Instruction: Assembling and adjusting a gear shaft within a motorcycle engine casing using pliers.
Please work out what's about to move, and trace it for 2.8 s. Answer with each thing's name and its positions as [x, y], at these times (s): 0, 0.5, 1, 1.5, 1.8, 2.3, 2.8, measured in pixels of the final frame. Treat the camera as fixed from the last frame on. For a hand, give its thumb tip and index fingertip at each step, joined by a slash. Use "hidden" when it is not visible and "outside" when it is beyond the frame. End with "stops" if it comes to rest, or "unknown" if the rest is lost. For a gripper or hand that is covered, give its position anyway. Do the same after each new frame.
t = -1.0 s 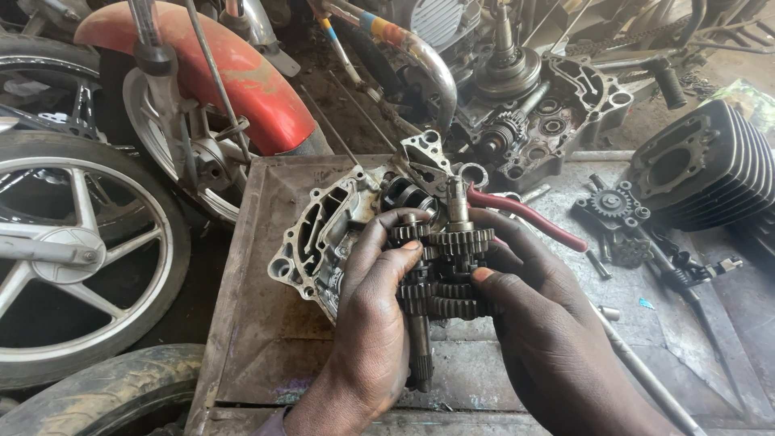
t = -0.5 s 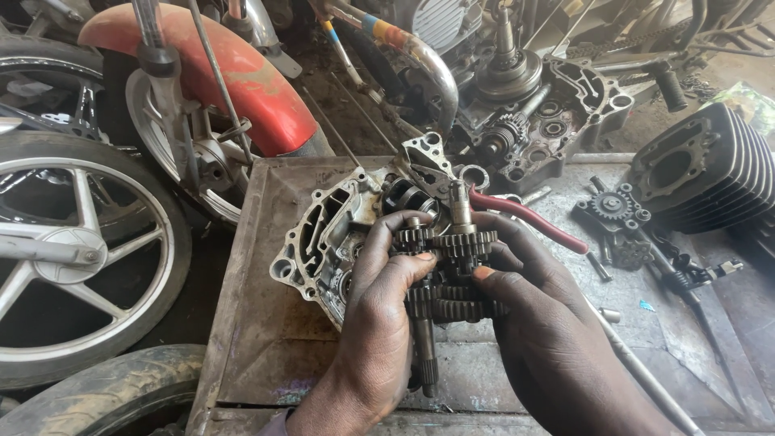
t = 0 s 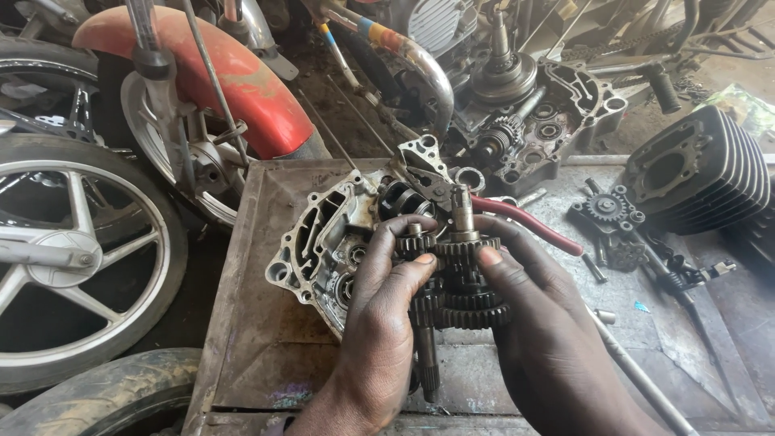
left hand: [428, 260]/[437, 235] [407, 237]/[438, 223] [413, 241]/[435, 231] [402, 236]/[430, 226] [404, 238]/[435, 236] [408, 241]/[437, 238] [415, 240]/[441, 236]
right hand: [477, 257]/[456, 218] [480, 256]/[462, 220] [477, 260]/[472, 226] [475, 259]/[467, 228] stops

